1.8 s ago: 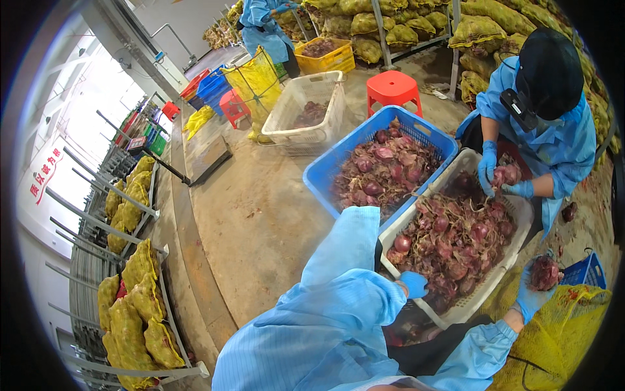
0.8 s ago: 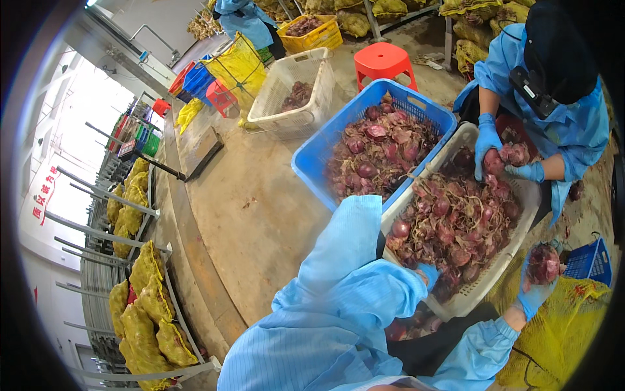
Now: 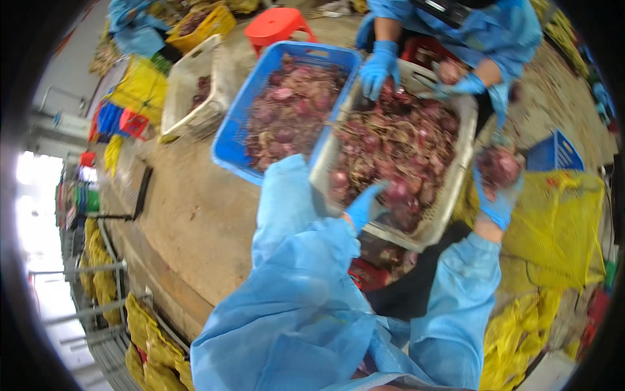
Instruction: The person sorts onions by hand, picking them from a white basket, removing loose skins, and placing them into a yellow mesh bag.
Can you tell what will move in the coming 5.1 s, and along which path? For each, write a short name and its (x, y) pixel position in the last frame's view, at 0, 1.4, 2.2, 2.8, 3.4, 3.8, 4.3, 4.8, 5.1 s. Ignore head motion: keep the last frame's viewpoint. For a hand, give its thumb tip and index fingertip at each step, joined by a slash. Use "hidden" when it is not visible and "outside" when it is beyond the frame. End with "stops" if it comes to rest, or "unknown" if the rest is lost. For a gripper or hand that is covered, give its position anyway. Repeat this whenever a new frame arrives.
red onions with loose skins: (498, 169) (389, 212) (407, 209) (479, 180) (560, 204) (557, 216) (553, 225) hidden hidden
left hand: (392, 183)/(401, 185) (374, 171)/(375, 153) (372, 172)/(377, 147) (373, 214)/(369, 205) (374, 212)/(367, 209) (373, 211)/(365, 208) (374, 212)/(367, 209) (374, 211)/(368, 203) (372, 213)/(367, 194)
right hand: (527, 166)/(509, 150) (396, 184)/(377, 178) (432, 180)/(398, 173) (515, 179)/(495, 155) (572, 228)/(572, 196) (563, 235)/(569, 212) (556, 237)/(559, 213) (558, 204)/(563, 188) (532, 173)/(528, 152)

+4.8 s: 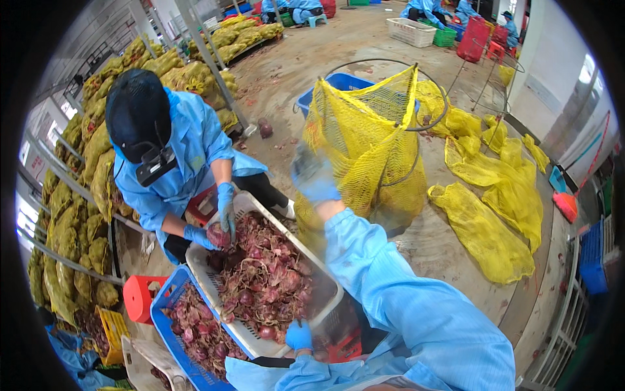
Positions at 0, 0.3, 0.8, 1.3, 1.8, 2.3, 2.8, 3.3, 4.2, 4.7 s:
left hand: (304, 320)/(297, 321) (308, 320)/(293, 318) (312, 318)/(299, 316) (312, 315)/(297, 303) (315, 311)/(303, 302) (318, 310)/(317, 311) (314, 307)/(315, 310) stops
right hand: (321, 149)/(305, 144) (278, 189)/(258, 192) (263, 195)/(247, 200) (260, 197)/(246, 198) (271, 188)/(259, 187) (275, 182)/(261, 180) (283, 180)/(275, 181) stops

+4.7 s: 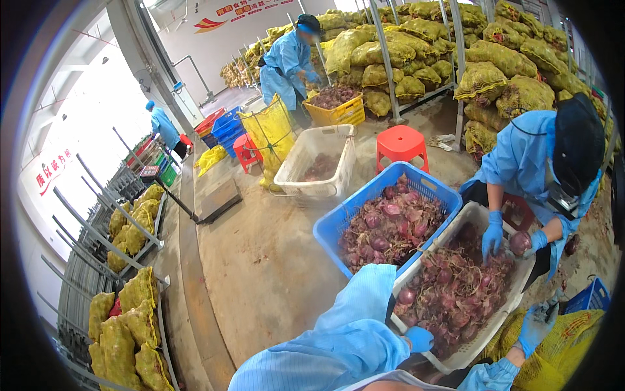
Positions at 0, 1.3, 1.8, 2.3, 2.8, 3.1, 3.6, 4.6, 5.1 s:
large round red onion: hidden hidden hidden hidden (426, 314) (435, 308) (444, 299) (444, 287) (451, 303)
left hand: (433, 342)/(427, 342) (429, 344)/(423, 341) (416, 311)/(421, 293) (401, 301)/(405, 288) (408, 322)/(404, 308) (433, 316)/(441, 308) (433, 312)/(444, 296) (457, 304)/(457, 286) (456, 321)/(461, 284)
right hand: (554, 310)/(557, 299) (561, 310)/(559, 298) (559, 298)/(559, 285) (563, 299)/(562, 290) (562, 297)/(563, 286) (557, 299)/(554, 285) (458, 310)/(465, 289) (462, 293)/(458, 279) (474, 292)/(464, 286)

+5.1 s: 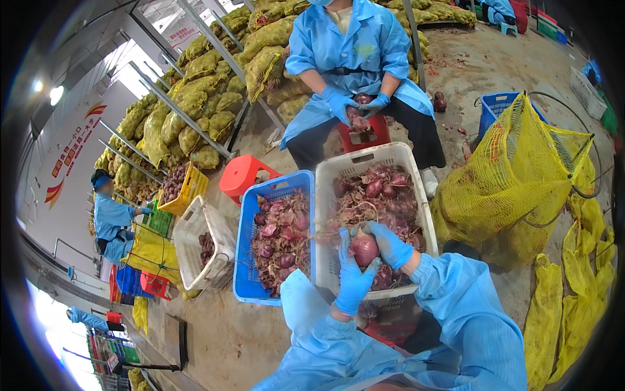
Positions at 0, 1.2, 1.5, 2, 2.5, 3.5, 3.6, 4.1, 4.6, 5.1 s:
large round red onion: (363, 249) (413, 190) (416, 188) (401, 187) (390, 195) (350, 231) (349, 231) (360, 223) (360, 219) (363, 230)
left hand: (376, 258)/(347, 233) (387, 297)/(383, 286) (388, 297)/(384, 287) (388, 296)/(387, 288) (380, 260)/(373, 246) (339, 226)/(342, 224) (334, 222)/(337, 224) (357, 224)/(345, 218) (360, 223)/(347, 215) (333, 214)/(343, 207)
right hand: (365, 227)/(354, 231) (436, 175)/(403, 170) (433, 173)/(400, 170) (415, 175)/(388, 173) (406, 182)/(379, 181) (347, 246)/(336, 214) (347, 243)/(340, 214) (364, 240)/(366, 234) (364, 246)/(374, 247) (375, 252)/(378, 246)

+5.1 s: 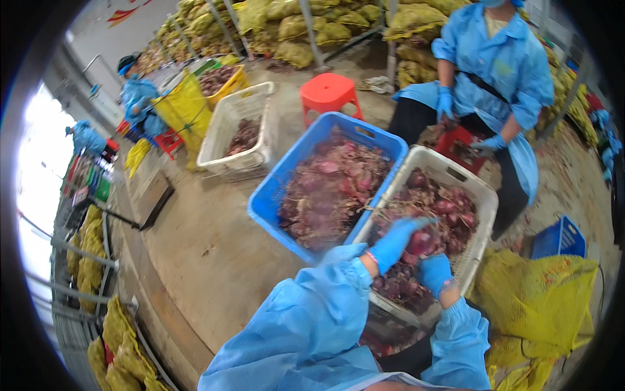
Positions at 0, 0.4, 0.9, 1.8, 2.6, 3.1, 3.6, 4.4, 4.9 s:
large round red onion: (421, 242) (415, 233) (419, 243) (421, 246) (424, 245) (419, 246) (414, 244) (442, 245) (435, 261)
left hand: (427, 220)/(434, 219) (408, 217)/(415, 215) (414, 229)/(420, 224) (422, 228)/(427, 228) (432, 229)/(431, 223) (423, 227)/(428, 225) (413, 225)/(415, 223) (424, 220)/(438, 219) (420, 222)/(442, 223)
right hand: (415, 270)/(420, 266) (426, 242)/(429, 224) (414, 255)/(431, 226) (415, 258)/(436, 229) (414, 255)/(434, 231) (409, 257)/(431, 231) (410, 257)/(427, 229) (456, 238)/(450, 228) (448, 240)/(436, 237)

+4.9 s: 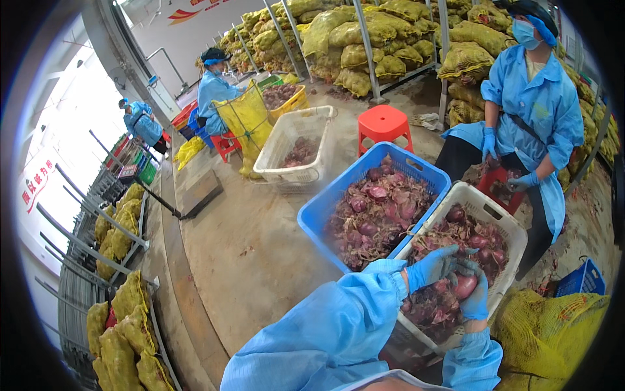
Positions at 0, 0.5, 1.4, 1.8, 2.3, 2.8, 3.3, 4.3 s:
large round red onion: (464, 284) (478, 275) (478, 276) (481, 274) (462, 276) (462, 262) (465, 270) (519, 291)
left hand: (456, 245)/(474, 248) (460, 243)/(477, 249) (465, 261)/(469, 272) (469, 281)/(461, 291) (456, 260)/(467, 269) (456, 264)/(462, 241) (455, 268)/(466, 250) (388, 296)/(383, 289)
right hand: (478, 267)/(467, 262) (493, 264)/(483, 257) (493, 266)/(487, 256) (500, 265)/(488, 257) (483, 267)/(477, 252) (485, 263)/(476, 252) (476, 269)/(463, 260) (533, 290)/(528, 280)

